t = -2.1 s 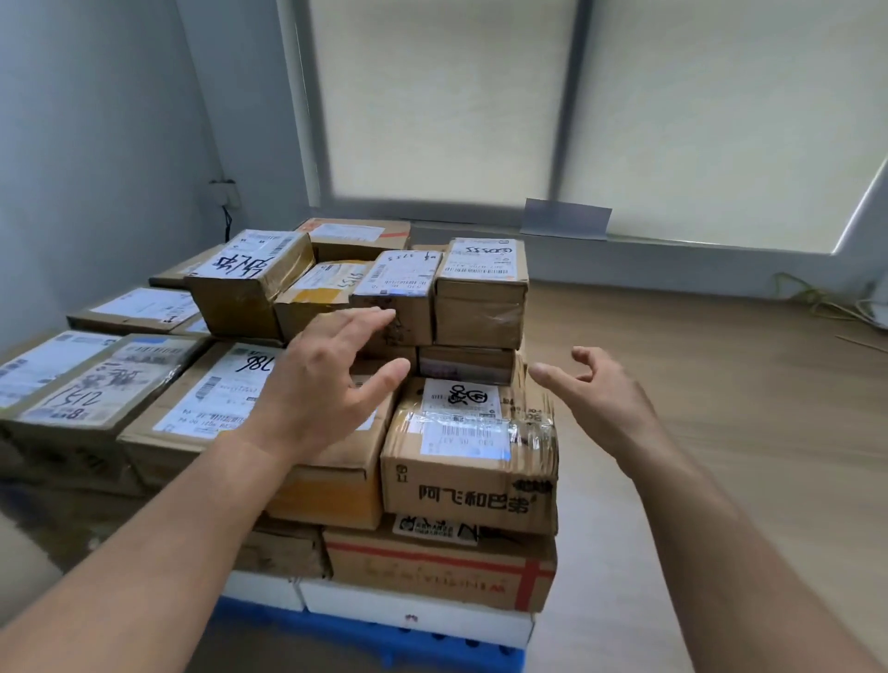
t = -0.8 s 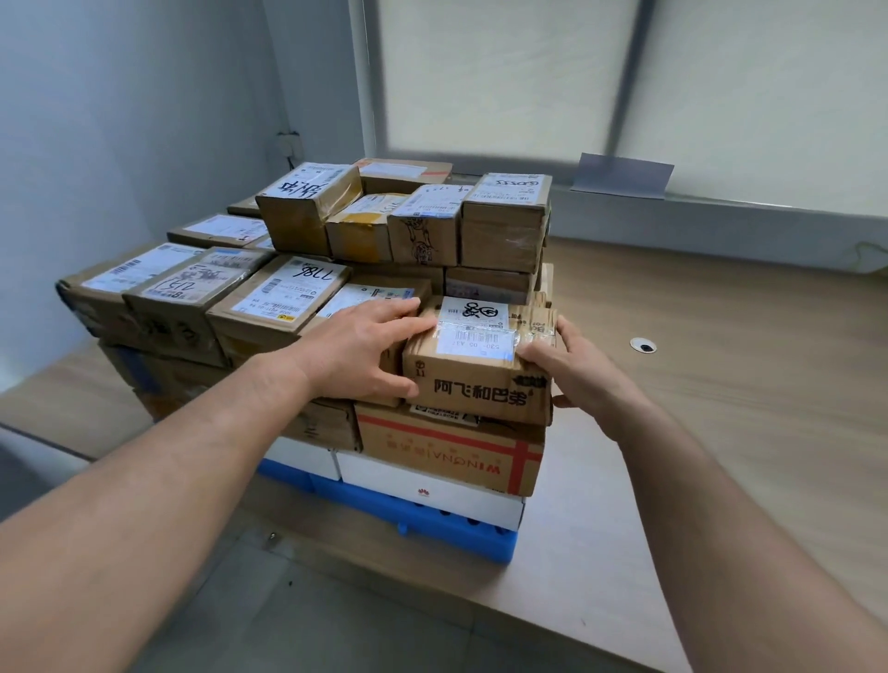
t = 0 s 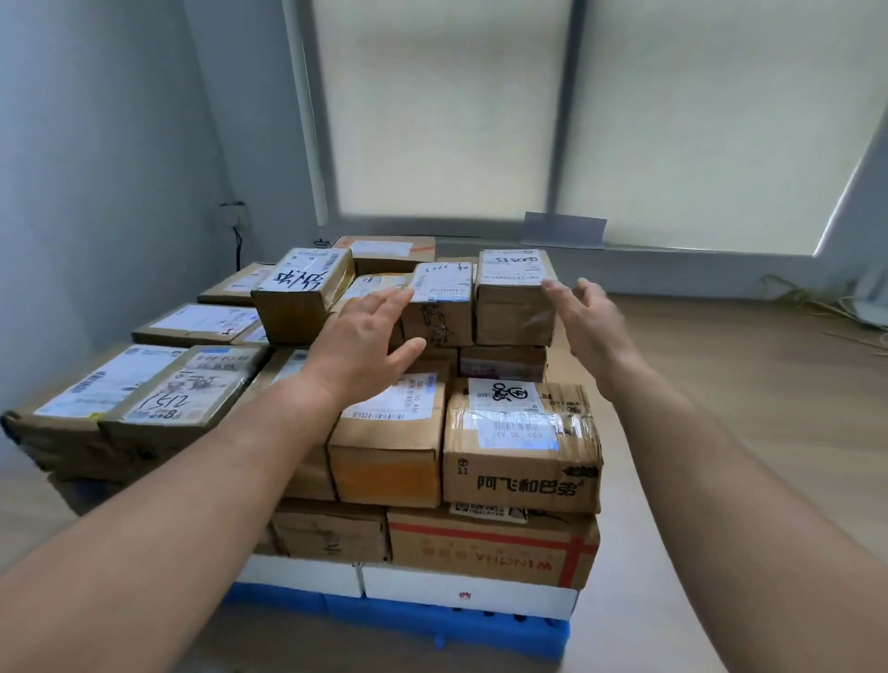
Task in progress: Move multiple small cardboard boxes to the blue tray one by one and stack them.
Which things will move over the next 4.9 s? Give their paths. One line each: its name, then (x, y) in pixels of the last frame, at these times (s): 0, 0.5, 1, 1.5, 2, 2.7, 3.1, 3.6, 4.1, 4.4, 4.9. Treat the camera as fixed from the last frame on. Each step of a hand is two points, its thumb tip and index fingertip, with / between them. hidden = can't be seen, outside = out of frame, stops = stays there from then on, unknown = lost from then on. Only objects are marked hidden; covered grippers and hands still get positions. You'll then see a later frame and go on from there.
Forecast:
left hand: (423, 336)/(410, 278) (423, 315)/(412, 278) (400, 295)/(394, 259) (340, 294)/(331, 264) (368, 269)/(360, 236) (483, 234)/(474, 229) (473, 228)/(471, 234) (482, 239)/(481, 242) (474, 238)/(481, 264) (464, 241)/(460, 254) (478, 246)/(468, 239)
right hand: (539, 269)/(571, 275) (561, 264)/(519, 315) (522, 276)/(544, 275) (428, 311)/(428, 279) (448, 245)/(456, 220) (596, 265)/(585, 251) (562, 268)/(552, 270) (525, 290)/(514, 279) (540, 311)/(529, 303) (534, 331)/(519, 324) (544, 343)/(536, 327)

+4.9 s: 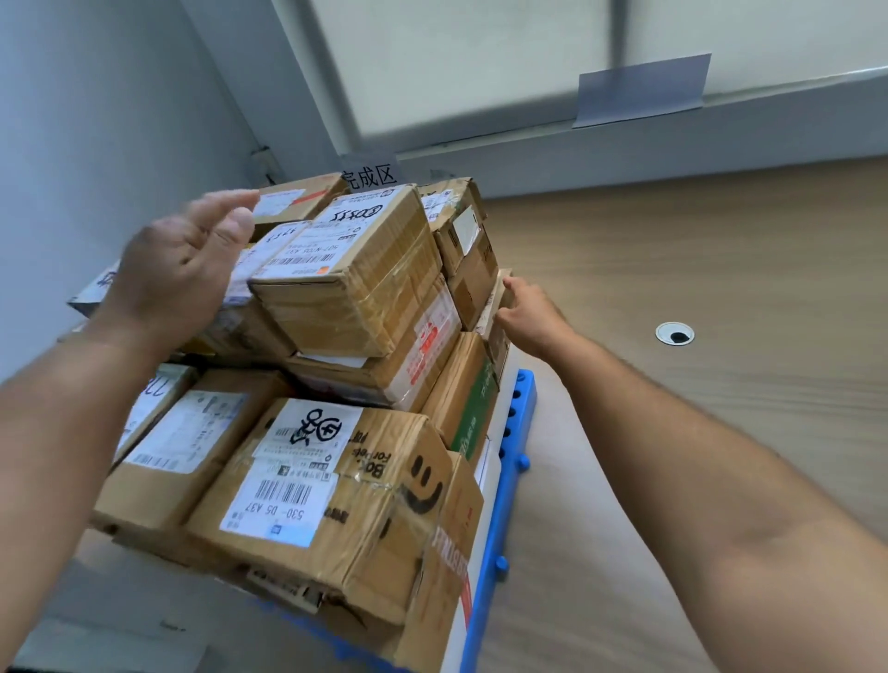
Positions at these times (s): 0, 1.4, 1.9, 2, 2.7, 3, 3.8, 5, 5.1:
left hand: (249, 212)/(261, 196) (417, 513)/(374, 413) (411, 517)/(362, 413) (412, 516)/(362, 414) (412, 441)/(375, 379) (424, 444)/(382, 388) (437, 436)/(378, 398) (422, 397)/(296, 304) (424, 397)/(297, 304)
right hand: (497, 304)/(497, 277) (464, 475)/(461, 451) (446, 481)/(466, 479) (445, 478)/(468, 478) (423, 386)/(460, 309) (432, 384)/(453, 337) (493, 308)/(509, 288) (490, 279)/(517, 267) (496, 277)/(516, 280)

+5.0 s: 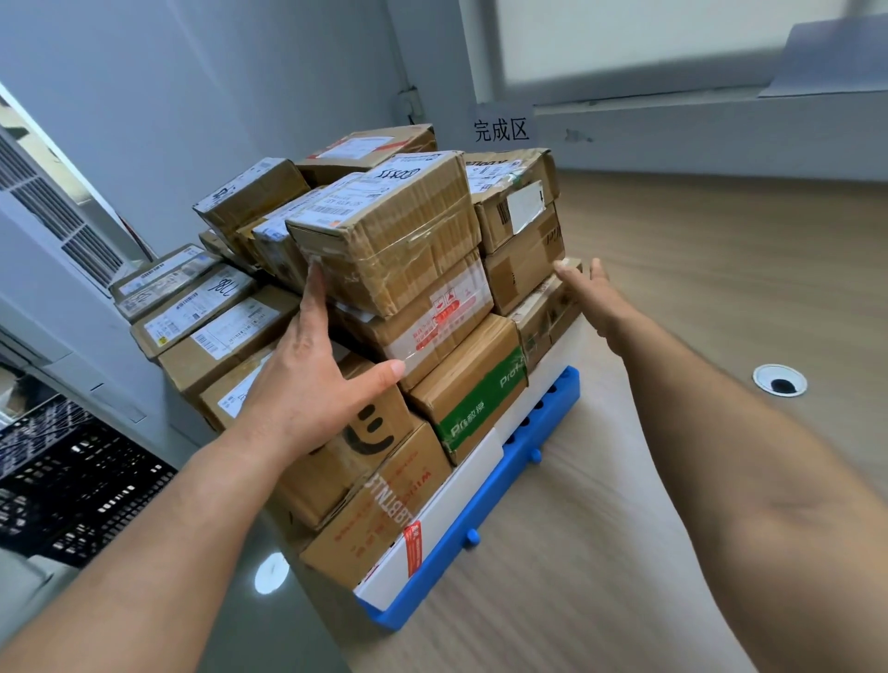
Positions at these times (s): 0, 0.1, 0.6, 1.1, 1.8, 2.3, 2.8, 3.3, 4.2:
left hand: (403, 359)/(313, 247) (404, 359)/(314, 247) (399, 365)/(319, 251) (378, 419)/(343, 337) (357, 405)/(343, 344) (325, 415)/(326, 350) (206, 406)/(209, 346) (43, 435)/(69, 361) (52, 280)/(49, 243)
right hand: (548, 263)/(594, 257) (554, 263)/(590, 271) (556, 272)/(577, 288) (504, 472)/(512, 463) (455, 476)/(476, 454) (478, 440)/(494, 414) (368, 391)/(397, 371) (75, 407)/(127, 357) (80, 264)/(101, 242)

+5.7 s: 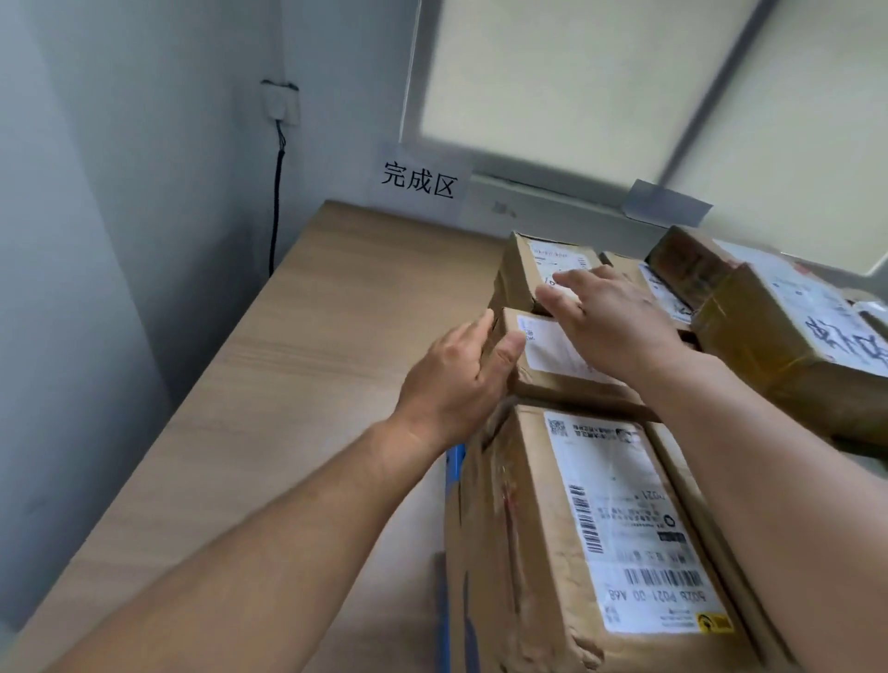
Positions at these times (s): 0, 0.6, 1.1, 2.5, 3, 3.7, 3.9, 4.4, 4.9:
flat brown cardboard box: hidden (437, 333) (437, 333) (474, 395) (472, 407) (474, 415) (475, 417) (473, 406) (473, 406)
cardboard box with blue tape: (479, 569) (479, 569) (479, 569) (479, 569) (479, 569) (479, 569) (479, 569) (479, 569) (501, 580)
left hand: (520, 330)/(498, 308) (490, 357)/(485, 336) (464, 352)/(461, 332) (481, 353)/(478, 328) (487, 363)/(491, 340) (469, 383)/(466, 352) (482, 391)/(478, 356) (449, 458)/(443, 431) (484, 520)/(467, 475)
right hand: (540, 281)/(553, 267) (515, 293)/(545, 269) (510, 287)/(545, 260) (519, 298)/(536, 265) (521, 300)/(537, 266) (521, 303)/(537, 269) (521, 303)/(539, 269) (521, 311)/(550, 272) (558, 357)/(569, 316)

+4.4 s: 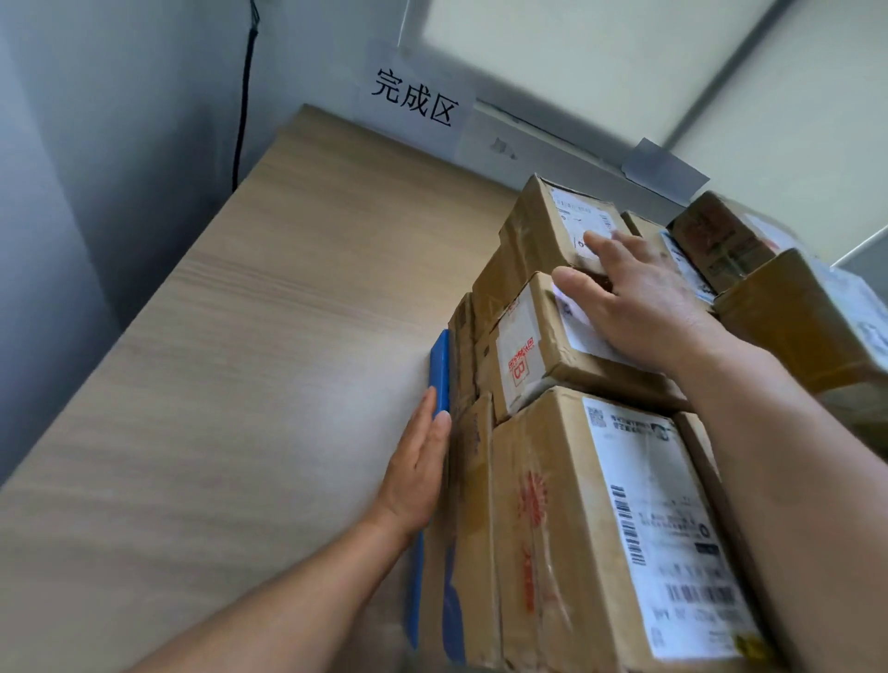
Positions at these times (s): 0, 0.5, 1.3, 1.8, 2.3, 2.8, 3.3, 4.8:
cardboard box with blue tape: (472, 527) (482, 532) (509, 549) (504, 563) (508, 558) (509, 564) (513, 583) (513, 583)
left hand: (447, 415)/(435, 384) (486, 485)/(463, 433) (501, 492)/(471, 441) (453, 506)/(426, 455) outside/(467, 552) outside/(468, 552) outside/(479, 532) (611, 257)/(587, 240)
right hand: (551, 265)/(582, 224) (589, 321)/(598, 277) (607, 325)/(600, 283) (601, 317)/(596, 280) (604, 318)/(598, 282) (601, 320)/(594, 282) (606, 324)/(598, 284) (660, 301)/(641, 267)

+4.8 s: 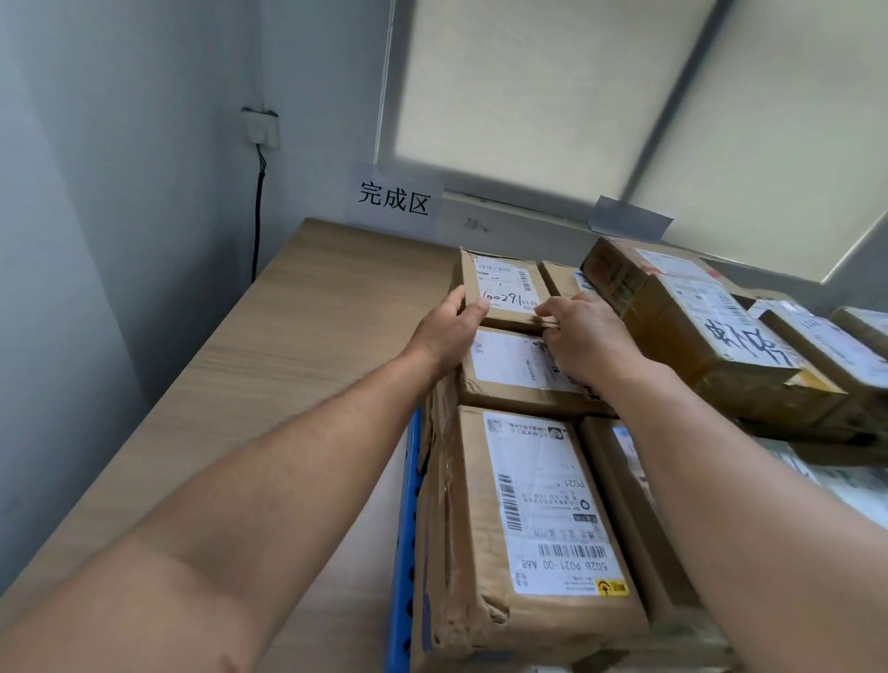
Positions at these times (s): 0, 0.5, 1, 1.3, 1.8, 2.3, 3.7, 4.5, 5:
left hand: (486, 296)/(480, 287) (485, 351)/(489, 357) (507, 397)/(522, 405) (552, 499)/(481, 422) (493, 639)/(493, 540) (644, 655)/(607, 521) outside/(633, 657) outside outside/(805, 660)
right hand: (547, 325)/(532, 301) (530, 358)/(531, 323) (555, 415)/(538, 376) (613, 541)/(590, 439) (630, 618)/(597, 506) (728, 661)/(711, 507) outside outside outside

